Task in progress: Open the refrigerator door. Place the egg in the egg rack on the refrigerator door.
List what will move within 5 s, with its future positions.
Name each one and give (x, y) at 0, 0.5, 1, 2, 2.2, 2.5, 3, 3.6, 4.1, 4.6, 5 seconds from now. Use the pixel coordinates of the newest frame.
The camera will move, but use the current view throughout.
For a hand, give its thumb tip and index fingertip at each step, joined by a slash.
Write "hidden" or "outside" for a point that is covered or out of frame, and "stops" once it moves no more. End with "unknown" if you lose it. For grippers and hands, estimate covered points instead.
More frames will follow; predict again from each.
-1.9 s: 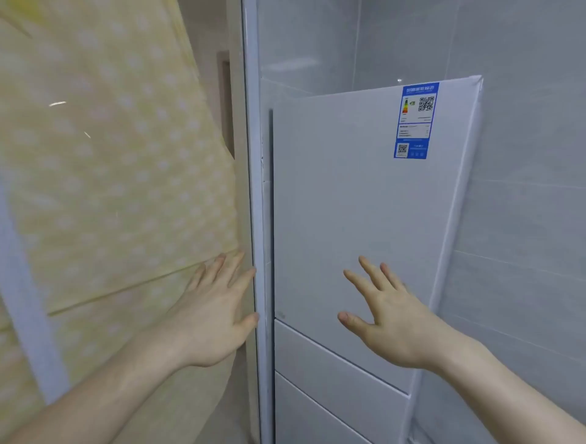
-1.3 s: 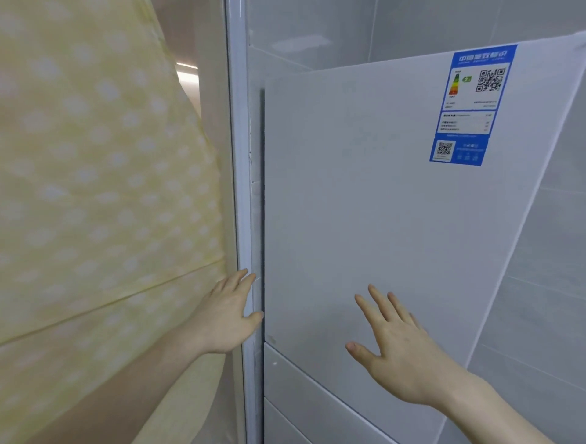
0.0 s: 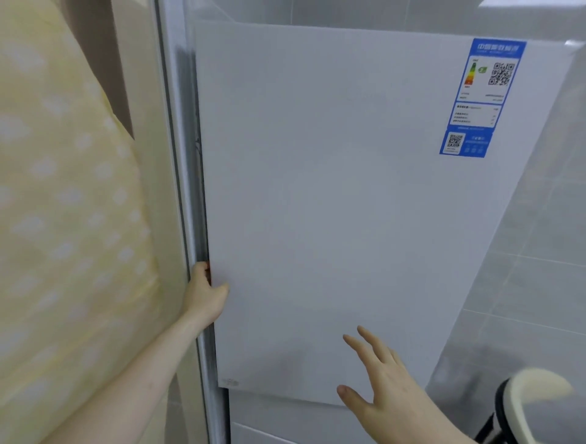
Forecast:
white upper refrigerator door: (353, 220) (376, 260) outside outside outside outside stops
left hand: (223, 287)/(214, 267) (204, 429)/(202, 401) outside unknown
right hand: (336, 380)/(342, 325) outside unknown

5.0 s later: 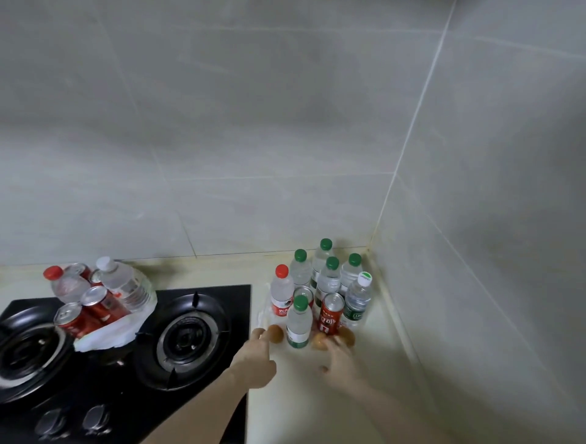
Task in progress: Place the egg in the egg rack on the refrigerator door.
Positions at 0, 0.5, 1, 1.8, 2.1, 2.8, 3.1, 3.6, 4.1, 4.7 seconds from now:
brown egg: (275, 334) (277, 334) (277, 337) (238, 347) (258, 394) hidden hidden hidden hidden hidden
brown egg: (319, 341) (321, 346) (324, 351) (300, 375) outside hidden hidden hidden hidden hidden
left hand: (267, 363)/(270, 335) (272, 348)/(276, 325) (272, 343)/(273, 334) (243, 356)/(243, 340) (259, 415)/(262, 388) unknown
right hand: (322, 368)/(319, 339) (325, 358)/(313, 336) (323, 358)/(320, 340) (284, 384)/(300, 361) outside unknown

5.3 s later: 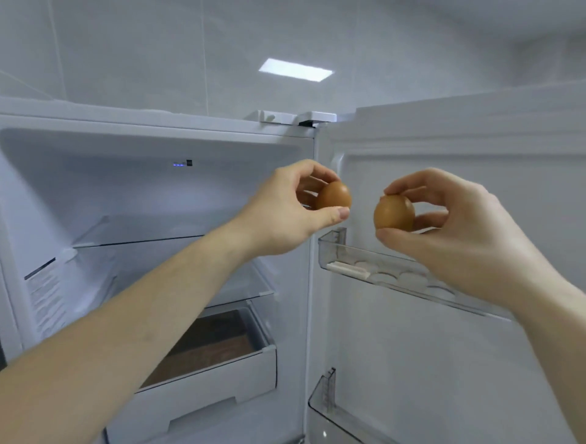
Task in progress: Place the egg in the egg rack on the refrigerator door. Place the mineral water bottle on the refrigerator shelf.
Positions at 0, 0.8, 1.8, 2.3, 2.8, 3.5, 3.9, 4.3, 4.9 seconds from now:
brown egg: (333, 198) (371, 248) (365, 254) (365, 254) hidden hidden hidden hidden hidden
brown egg: (394, 214) (410, 245) (386, 266) (372, 265) hidden hidden hidden hidden hidden
left hand: (348, 213)/(337, 184) (376, 263)/(376, 246) (313, 212)/(340, 209) (186, 290)/(203, 270) (101, 410)/(119, 365) unknown
right hand: (381, 231)/(387, 192) (409, 242)/(393, 237) (376, 247)/(386, 248) (244, 324)/(244, 293) (158, 416)/(154, 355) outside unknown

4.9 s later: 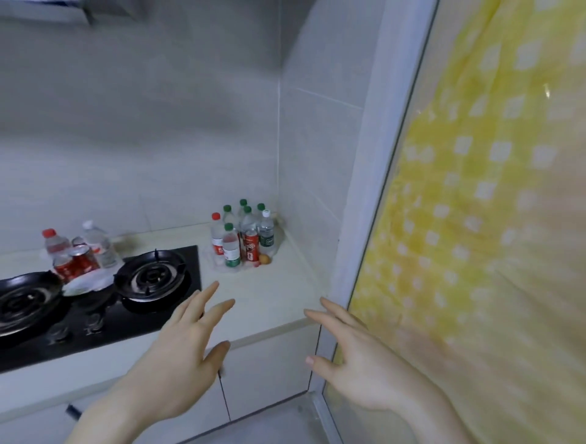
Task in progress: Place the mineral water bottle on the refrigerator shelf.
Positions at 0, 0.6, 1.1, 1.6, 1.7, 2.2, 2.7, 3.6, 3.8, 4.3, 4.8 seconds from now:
brown egg: (265, 259) (265, 259) (265, 259) (265, 259) (265, 259) (265, 259) (265, 259) (263, 263) (264, 271) (262, 263) (273, 268)
left hand: (228, 334)/(233, 290) (160, 293)/(163, 261) (179, 256)/(181, 234) (170, 241)/(176, 224) (168, 239)/(175, 224) (191, 236)/(198, 224) (228, 236)/(231, 215) (227, 228)/(232, 218) (226, 230)/(232, 220) (223, 234)/(226, 228) (233, 227)/(238, 215)
right hand: (307, 353)/(307, 303) (224, 286)/(222, 258) (228, 250)/(223, 233) (211, 232)/(210, 220) (209, 232)/(208, 219) (231, 242)/(231, 231) (254, 250)/(252, 238) (262, 256)/(258, 255) (261, 263)/(259, 259) (252, 257)/(257, 252) (254, 255)/(268, 248)

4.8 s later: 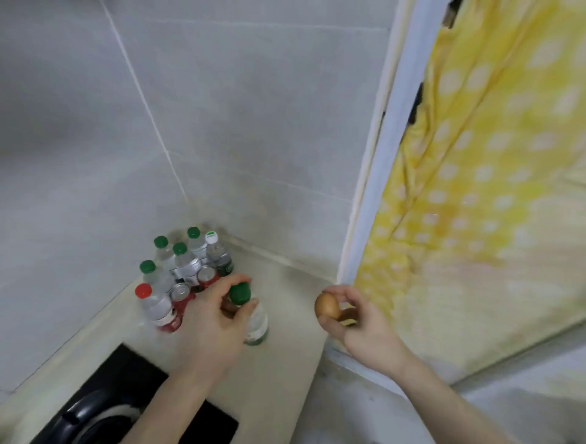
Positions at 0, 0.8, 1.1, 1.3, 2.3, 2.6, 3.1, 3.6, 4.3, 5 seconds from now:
brown egg: (327, 307) outside outside hidden hidden hidden hidden hidden hidden hidden
green-capped mineral water bottle: (251, 317) outside outside outside hidden hidden hidden hidden hidden hidden
left hand: (253, 302)/(251, 280) outside outside outside unknown
right hand: (319, 318)/(323, 293) outside outside unknown

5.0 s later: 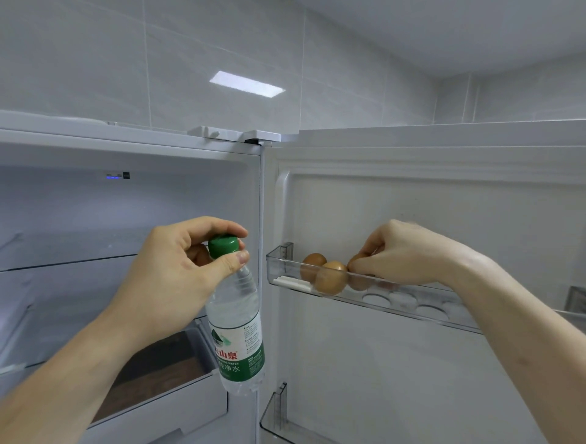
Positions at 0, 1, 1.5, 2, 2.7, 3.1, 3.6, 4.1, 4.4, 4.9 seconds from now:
green-capped mineral water bottle: (235, 319) (189, 332) (160, 363) (150, 324) (146, 299) (180, 285) (189, 280) (183, 285) stops
left hand: (247, 257)/(247, 233) (203, 272)/(200, 250) (174, 308)/(175, 293) (129, 284)/(126, 268) (139, 304)/(131, 295) (182, 303)/(181, 297) (204, 303)/(208, 295) (193, 323)/(200, 308) (119, 433)/(128, 409) outside
right hand: (355, 268)/(351, 278) (278, 292)/(273, 277) (212, 377)/(211, 334) (161, 364)/(163, 327) (178, 330)/(186, 299) (195, 362)/(194, 339) (204, 388)/(201, 365) (213, 415)/(207, 389) outside/(179, 436) outside

